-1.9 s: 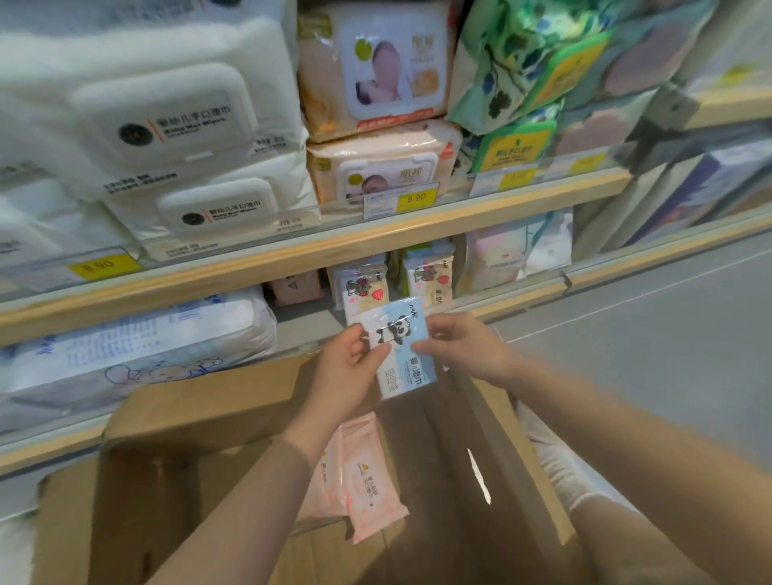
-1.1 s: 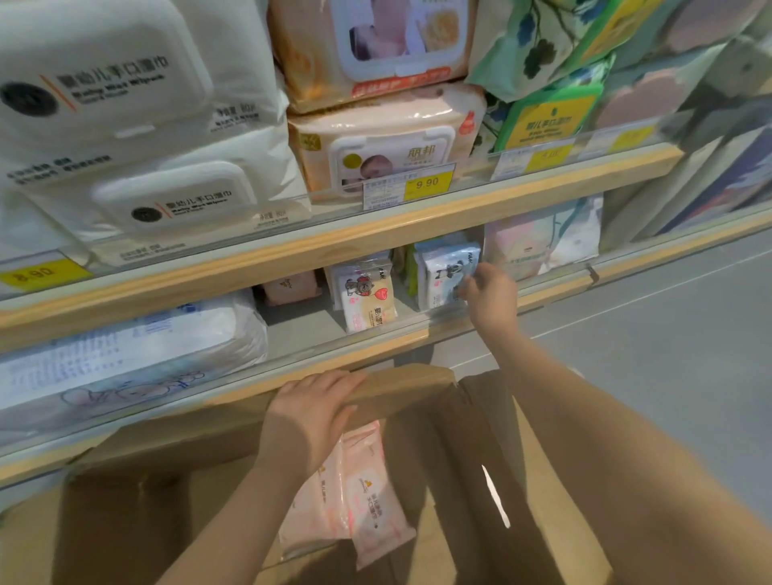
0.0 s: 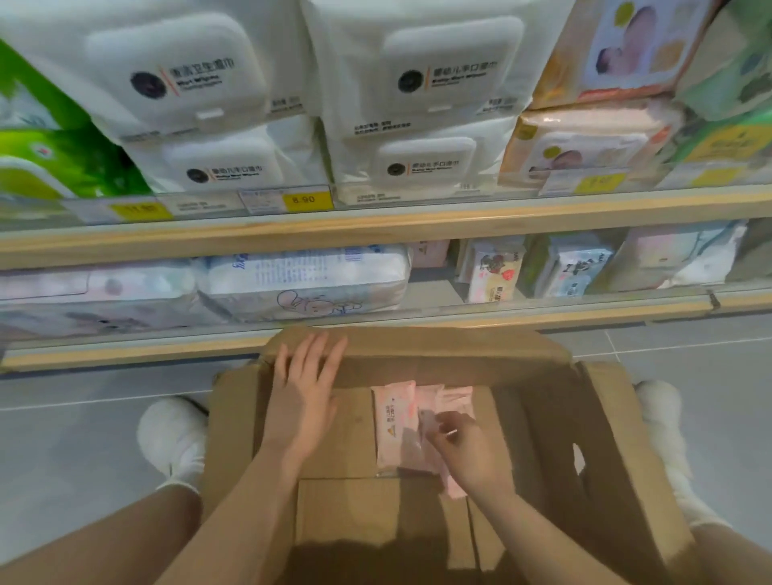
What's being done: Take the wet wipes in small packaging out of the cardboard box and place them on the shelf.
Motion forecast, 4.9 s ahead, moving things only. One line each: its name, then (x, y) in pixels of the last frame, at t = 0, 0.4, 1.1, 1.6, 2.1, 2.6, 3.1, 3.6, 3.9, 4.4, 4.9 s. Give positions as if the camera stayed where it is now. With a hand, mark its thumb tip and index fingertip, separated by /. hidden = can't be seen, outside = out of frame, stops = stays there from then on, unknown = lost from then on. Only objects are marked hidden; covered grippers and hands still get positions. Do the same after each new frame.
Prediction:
small pink wipes pack: (396, 425) (395, 426) (391, 466) (362, 455) (374, 382) (359, 341) (363, 342) (431, 319) (444, 271) (435, 275) (433, 273)
small pink wipes pack: (456, 437) (456, 437) (456, 437) (448, 446) (484, 391) (455, 272) (426, 266) (433, 259) hidden hidden hidden
left hand: (326, 410)/(336, 340) (335, 400)/(335, 338) (384, 455)/(380, 432) (355, 447)/(351, 427) (365, 376)/(368, 365) (348, 320)/(343, 316) (353, 321)/(349, 317) (410, 309)/(409, 305) (386, 365)/(382, 341) (382, 354)/(384, 339) (383, 365)/(381, 334)
right hand: (427, 421)/(431, 421) (406, 420)/(408, 417) (438, 452)/(441, 461) (456, 451)/(470, 435) (495, 397)/(494, 389) (469, 273)/(465, 272) (444, 276)/(445, 265) (447, 325)/(447, 322) (466, 273)/(459, 264) (455, 273)/(451, 284) (458, 300)/(456, 281)

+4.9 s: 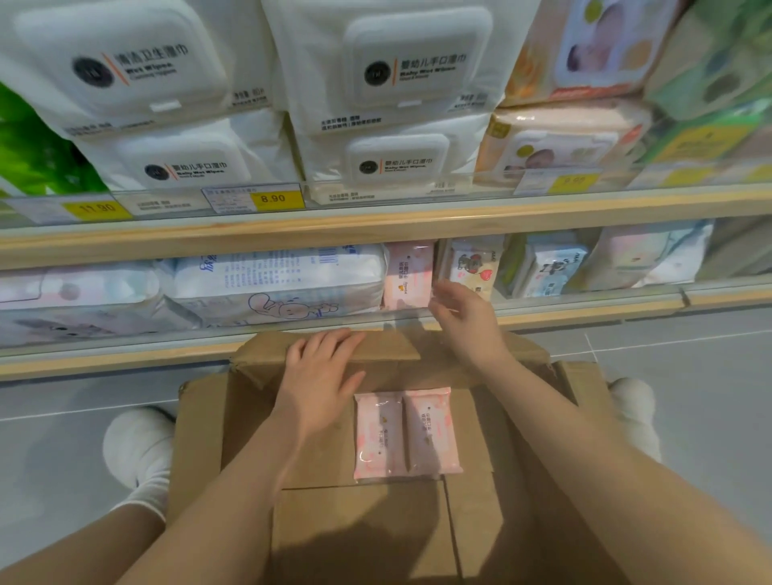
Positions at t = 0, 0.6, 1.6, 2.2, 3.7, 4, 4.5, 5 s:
small pink wipes pack: (380, 435) (380, 435) (378, 431) (349, 354) (444, 266) (413, 278) stops
small pink wipes pack: (431, 431) (431, 431) (433, 429) (454, 311) (405, 288) hidden hidden hidden
left hand: (359, 369)/(358, 337) (356, 462)/(353, 436) (374, 439)/(357, 427) (341, 363)/(335, 334) (375, 385)/(366, 329) (365, 389)/(362, 340) (363, 379)/(366, 326) (506, 317)/(501, 283)
right hand: (435, 301)/(433, 282) (452, 434)/(457, 436) (450, 438)/(457, 432) (472, 318)/(468, 303) (460, 282)/(454, 269) (437, 282)/(433, 292) (443, 291)/(446, 285) (587, 289)/(585, 271)

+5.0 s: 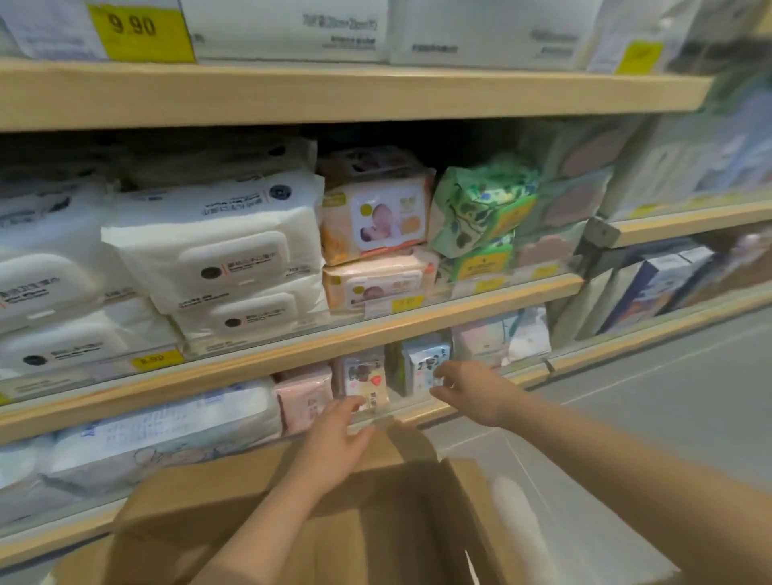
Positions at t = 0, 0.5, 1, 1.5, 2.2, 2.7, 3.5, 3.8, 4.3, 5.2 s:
left hand: (374, 422)/(369, 391) (416, 385)/(393, 357) (418, 372)/(404, 360) (416, 373)/(402, 364) (363, 399)/(339, 384) (351, 390)/(347, 391) (354, 418)/(342, 382) (321, 432)/(314, 405) (316, 431)/(301, 402) (320, 429)/(293, 404)
right hand: (429, 385)/(433, 368) (441, 373)/(439, 360) (426, 365)/(424, 360) (426, 363)/(438, 367) (381, 385)/(379, 374) (381, 382)/(379, 368) (381, 381)/(386, 369) (374, 397)/(360, 389) (324, 401)/(329, 395) (329, 405)/(327, 404)

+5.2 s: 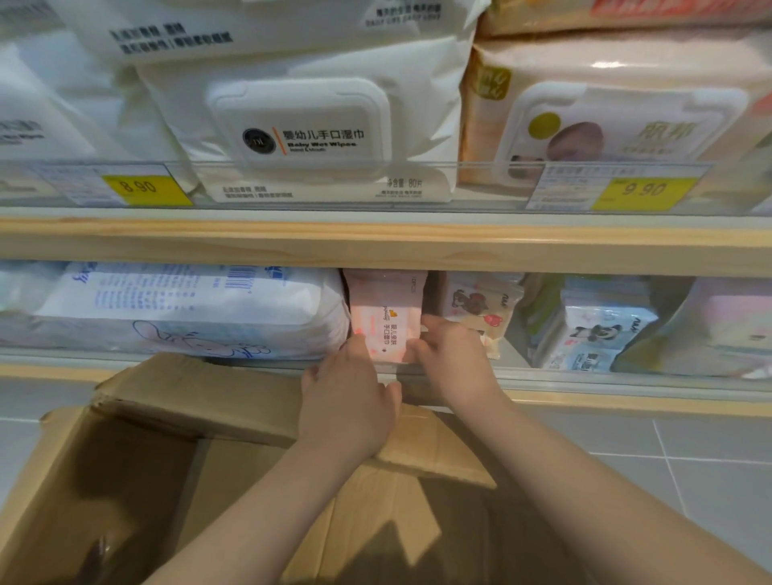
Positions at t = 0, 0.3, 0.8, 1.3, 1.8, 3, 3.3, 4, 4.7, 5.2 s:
left hand: (392, 370)/(363, 321) (391, 371)/(366, 325) (469, 363)/(448, 305) (480, 368)/(446, 290) unknown
right hand: (414, 340)/(411, 336) (410, 342)/(407, 332) (500, 346)/(484, 309) (539, 350)/(522, 319) outside outside outside outside outside (666, 170)/outside

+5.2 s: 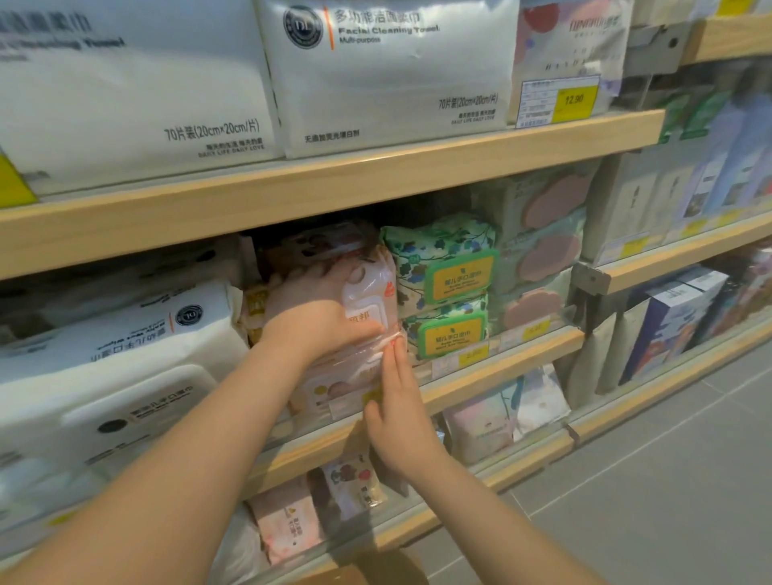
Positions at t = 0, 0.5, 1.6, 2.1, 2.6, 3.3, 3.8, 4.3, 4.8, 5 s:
large peach baby wipes pack: (328, 302) (322, 308) (284, 321) (302, 313) (309, 322) (327, 310) (325, 301) (326, 302) (309, 316) (309, 316)
large white baby wipes pack: (127, 380) (127, 380) (141, 351) (118, 360) (112, 367) (123, 359) stops
left hand: (382, 320)/(357, 254) (348, 348)/(320, 286) (13, 476)/outside (248, 358)/(213, 268) (286, 344)/(252, 282) (387, 286)/(371, 273) (387, 286)/(366, 260) (373, 284)/(353, 254) (235, 407)/(239, 353) outside
right hand: (371, 394)/(392, 334) (370, 375)/(381, 312) (37, 400)/(46, 324) (250, 363)/(261, 262) (315, 296)/(314, 269) (412, 305)/(393, 231) (396, 280)/(389, 220) (395, 264)/(418, 248) (275, 324)/(312, 283) (34, 415)/(109, 333)

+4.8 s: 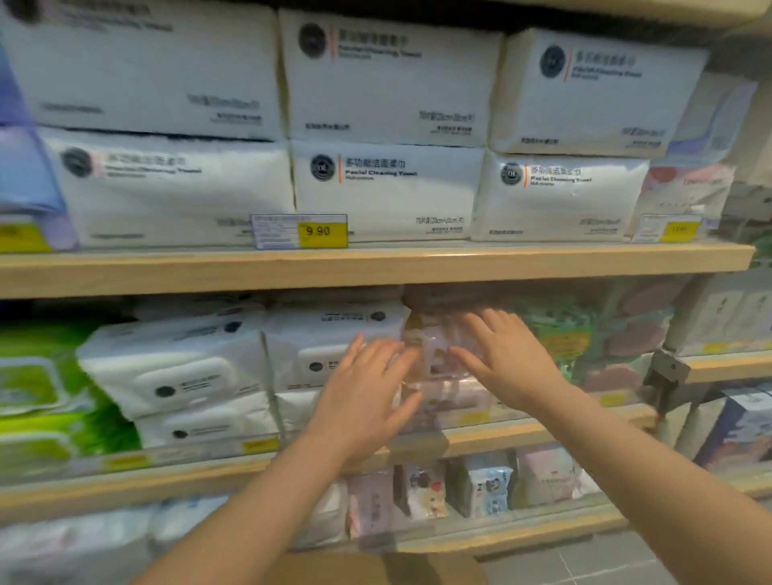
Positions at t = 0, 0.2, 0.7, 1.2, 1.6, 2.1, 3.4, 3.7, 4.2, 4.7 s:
large white cleaning wipes pack: (179, 364) (179, 364) (207, 358) (206, 351) (209, 350) (191, 355) (179, 348) stops
left hand: (418, 392)/(412, 359) (273, 394)/(271, 360) (161, 437)/(87, 370) (166, 419)/(101, 342) (162, 422)/(104, 342) (208, 412)/(169, 335) outside (19, 427)/outside (88, 405)/(24, 361) (207, 489)/(185, 407)
right hand: (449, 346)/(460, 322) (329, 366)/(342, 327) (165, 378)/(184, 317) (172, 361)/(197, 313) (184, 364)/(206, 317) (278, 358)/(299, 324) (30, 376)/outside (40, 371)/(6, 327) (179, 393)/(164, 340) (430, 488)/(420, 416)

